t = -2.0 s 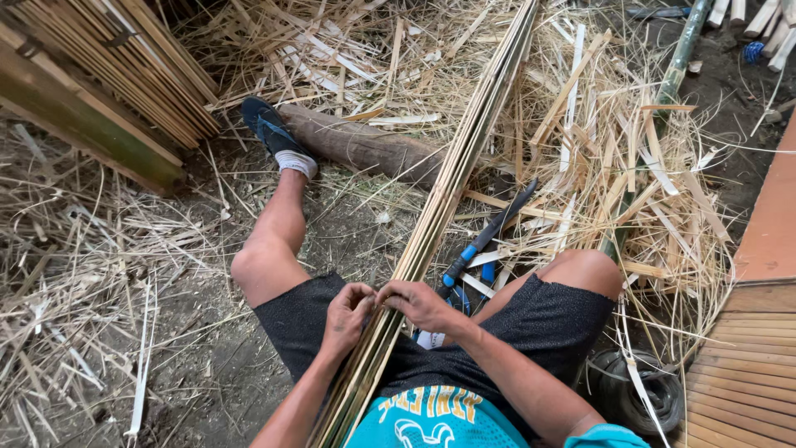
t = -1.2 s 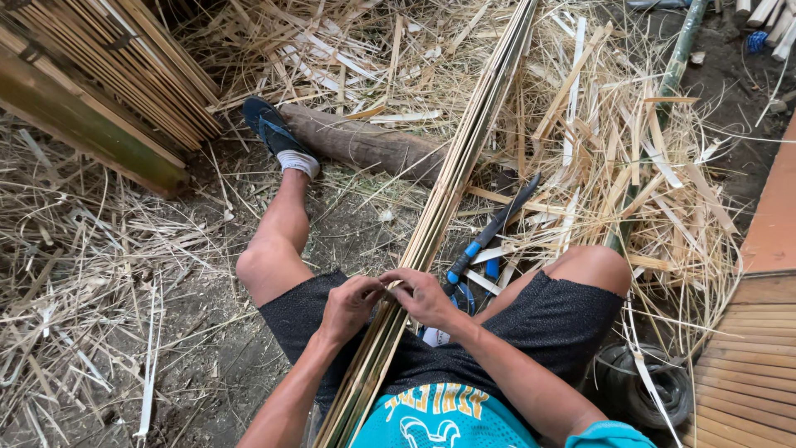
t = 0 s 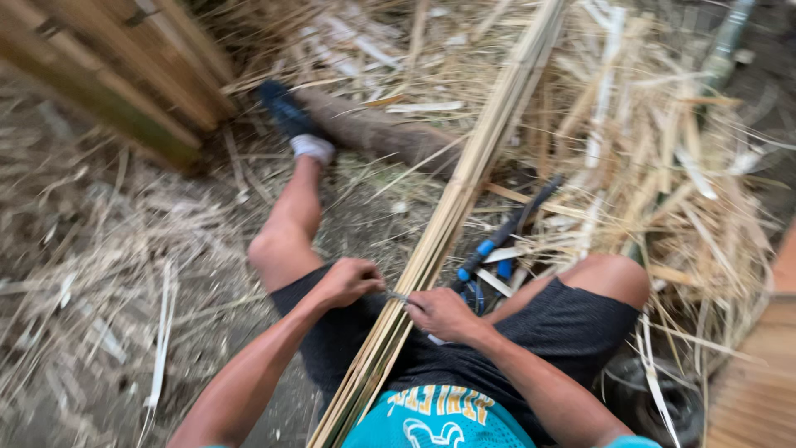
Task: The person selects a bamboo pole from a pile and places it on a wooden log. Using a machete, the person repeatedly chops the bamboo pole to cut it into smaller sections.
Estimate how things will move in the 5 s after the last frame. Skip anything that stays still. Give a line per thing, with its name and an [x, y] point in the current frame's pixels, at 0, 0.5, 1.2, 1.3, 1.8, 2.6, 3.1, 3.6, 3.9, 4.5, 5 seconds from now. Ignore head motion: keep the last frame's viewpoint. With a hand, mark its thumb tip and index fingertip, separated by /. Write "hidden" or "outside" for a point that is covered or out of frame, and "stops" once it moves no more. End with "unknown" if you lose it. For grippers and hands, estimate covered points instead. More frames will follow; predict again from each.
tied bundle of split bamboo strips: [450, 209] [432, 200] [272, 128] [270, 124] outside hidden hidden hidden hidden outside outside
thick green-orange bamboo pole: [87, 102] [87, 102] [87, 102] [87, 102] [87, 102] [87, 102] [87, 102] [87, 102] [87, 102] hidden outside
left hand: [381, 285]/[378, 283] [414, 267]/[412, 269] [145, 219]/[137, 185] [143, 217]/[131, 186] [260, 181]/[241, 157] unknown
right hand: [408, 306]/[419, 313] [438, 247]/[437, 259] [390, 28]/[362, 45] [386, 22]/[366, 43] outside outside unknown

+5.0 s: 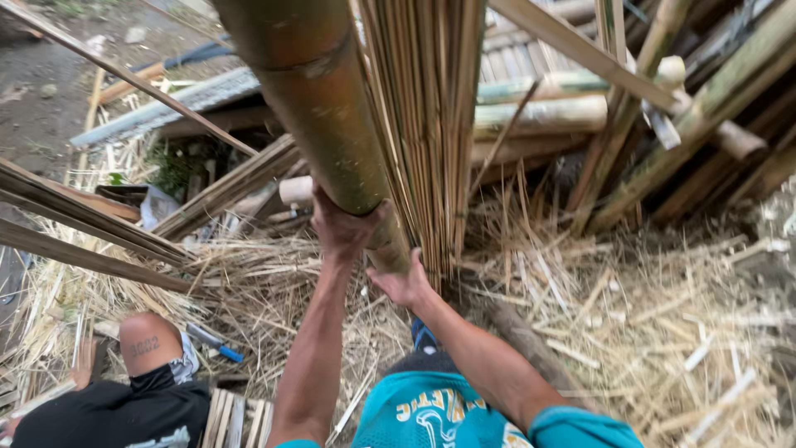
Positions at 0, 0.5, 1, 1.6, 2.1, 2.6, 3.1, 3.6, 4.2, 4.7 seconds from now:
thick green-orange bamboo pole: [338, 156] [330, 226] [439, 285] [476, 375] [555, 401] [591, 393] [615, 396] [632, 401] [600, 403] [582, 388]
left hand: [381, 201]/[322, 170] [368, 262]/[264, 222] [486, 351]/[443, 295] [495, 414]/[457, 356] outside outside outside outside/[536, 412] outside/[545, 402] [534, 424]/[532, 389]
right hand: [423, 247]/[382, 271] [422, 262]/[390, 267] [538, 313]/[481, 290] [614, 353]/[571, 333] [582, 411]/[548, 393] [603, 402]/[572, 389] [618, 396]/[594, 391] outside outside outside

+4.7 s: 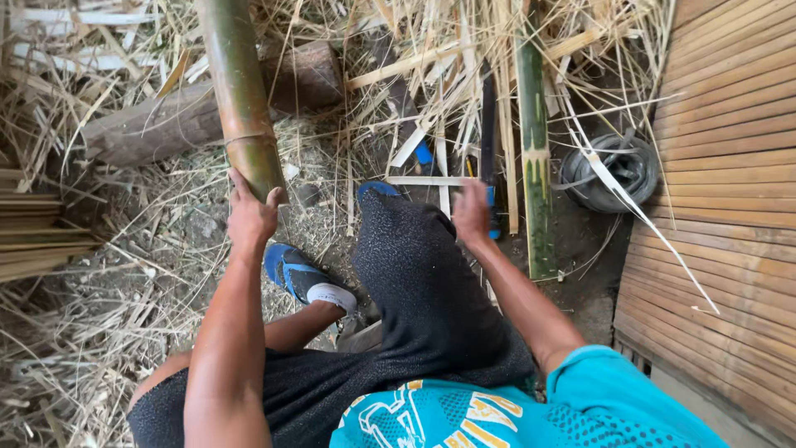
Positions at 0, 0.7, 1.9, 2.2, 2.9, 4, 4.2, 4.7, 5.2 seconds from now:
thick green-orange bamboo pole: [239, 81] [226, 91] [219, 125] [223, 124] [199, 91] [119, 52] stops
broad machete with blue handle: [403, 106] [403, 106] [364, 164] [399, 118] outside outside outside outside [484, 235]
left hand: [279, 192]/[226, 170] [276, 196]/[222, 179] [263, 190]/[214, 176] [265, 190]/[217, 176] [257, 182]/[205, 165] [359, 168]/[331, 98] [578, 243]/[598, 169] [506, 242]/[524, 248] [413, 381]/[422, 344]
right hand: [458, 194]/[462, 179] [442, 156]/[446, 154] [411, 170]/[417, 162] [454, 113]/[447, 104] [724, 54]/[748, 36] outside outside [747, 78]/[729, 97] [447, 250]/[465, 244]

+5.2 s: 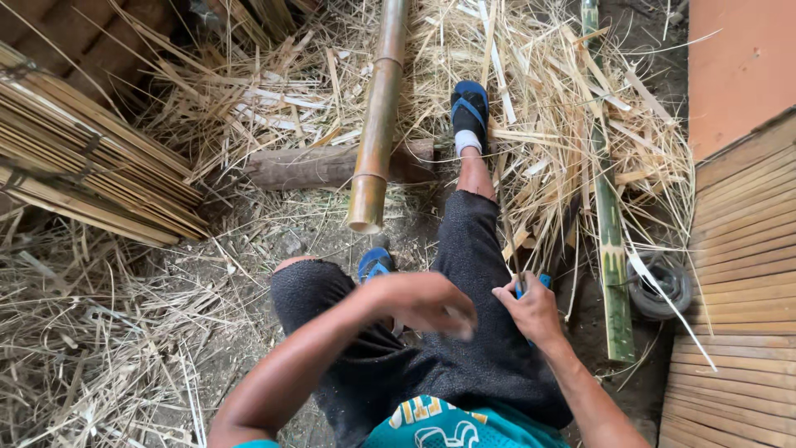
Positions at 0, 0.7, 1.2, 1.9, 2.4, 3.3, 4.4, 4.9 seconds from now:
thick green-orange bamboo pole: [382, 100] [382, 100] [382, 100] [336, 161] [333, 158] [334, 162] [336, 159] [314, 145]
broad machete with blue handle: [527, 281] [416, 122] [384, 191] [379, 228] [378, 212] [410, 142] [372, 192] [364, 189]
left hand: [464, 337]/[472, 324] [297, 183]/[306, 175] [312, 249]/[303, 234] [356, 258]/[353, 251] [356, 251]/[357, 250] [357, 256]/[360, 254] [355, 257]/[361, 255] [338, 249]/[332, 235]
right hand: [496, 290]/[510, 292] [452, 218]/[468, 190] [412, 227]/[422, 218] [405, 231]/[422, 216] [405, 221]/[423, 211] [416, 161]/[435, 169] [395, 215]/[413, 211] [391, 208]/[408, 201]

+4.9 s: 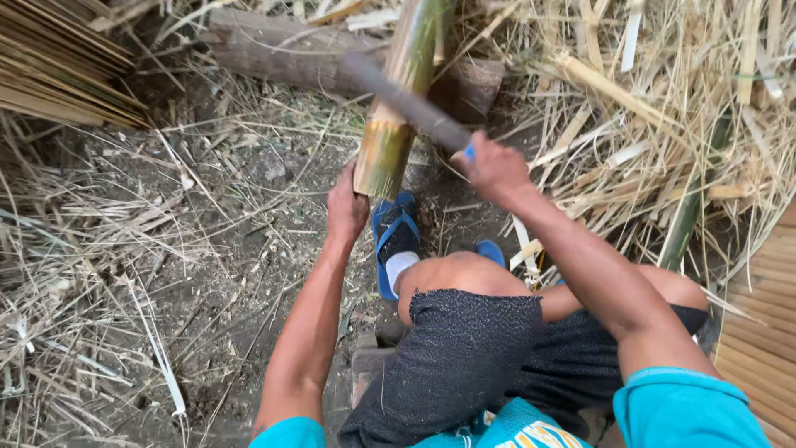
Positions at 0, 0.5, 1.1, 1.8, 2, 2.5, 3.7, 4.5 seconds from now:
thick green-orange bamboo pole: [407, 75] [400, 81] [398, 79] [397, 85] [391, 89] [412, 94] [408, 80] [415, 69]
broad machete with blue handle: [420, 112] [427, 121] [388, 143] [416, 129] [392, 192] [403, 156] [407, 198] [529, 26]
left hand: [360, 185]/[356, 163] [361, 187]/[358, 174] [363, 181]/[363, 174] [366, 185]/[367, 177] [350, 182]/[356, 176] [382, 189]/[388, 186] [375, 187]/[377, 179] [381, 185]/[388, 175]
right hand: [454, 156]/[478, 150] [456, 156]/[477, 158] [431, 179]/[456, 166] [451, 170]/[479, 158] [434, 209]/[456, 187] [440, 202]/[464, 190] [455, 202]/[476, 177] [530, 51]/[540, 85]

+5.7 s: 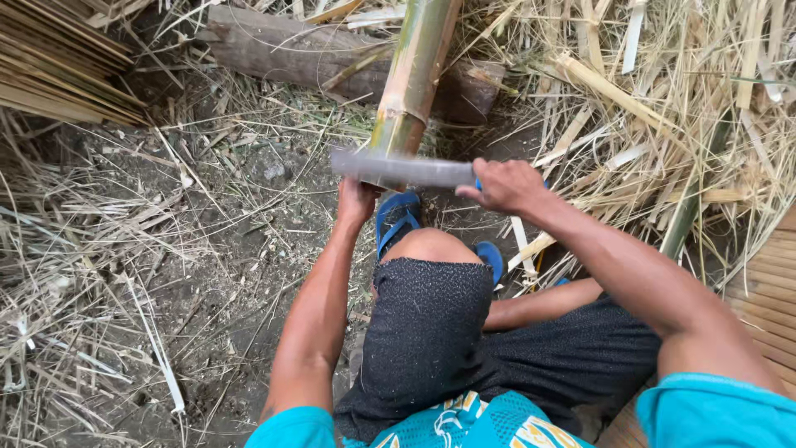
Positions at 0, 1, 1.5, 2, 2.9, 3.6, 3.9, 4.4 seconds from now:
thick green-orange bamboo pole: [415, 68] [404, 80] [411, 69] [409, 74] [403, 76] [406, 76] [405, 89] [405, 80]
broad machete with blue handle: [418, 172] [493, 63] [393, 175] [450, 69] [430, 141] [405, 186] [455, 91] [406, 181]
left hand: [368, 179]/[372, 164] [371, 184]/[376, 177] [374, 176]/[379, 167] [377, 182]/[385, 173] [372, 189]/[368, 177] [372, 189]/[373, 176] stops
right hand: [460, 175]/[491, 167] [506, 97]/[519, 120] [439, 178]/[467, 166] [467, 125]/[489, 133] [468, 161]/[495, 156] [453, 194]/[482, 177] [479, 127]/[507, 137] [455, 184]/[483, 175]

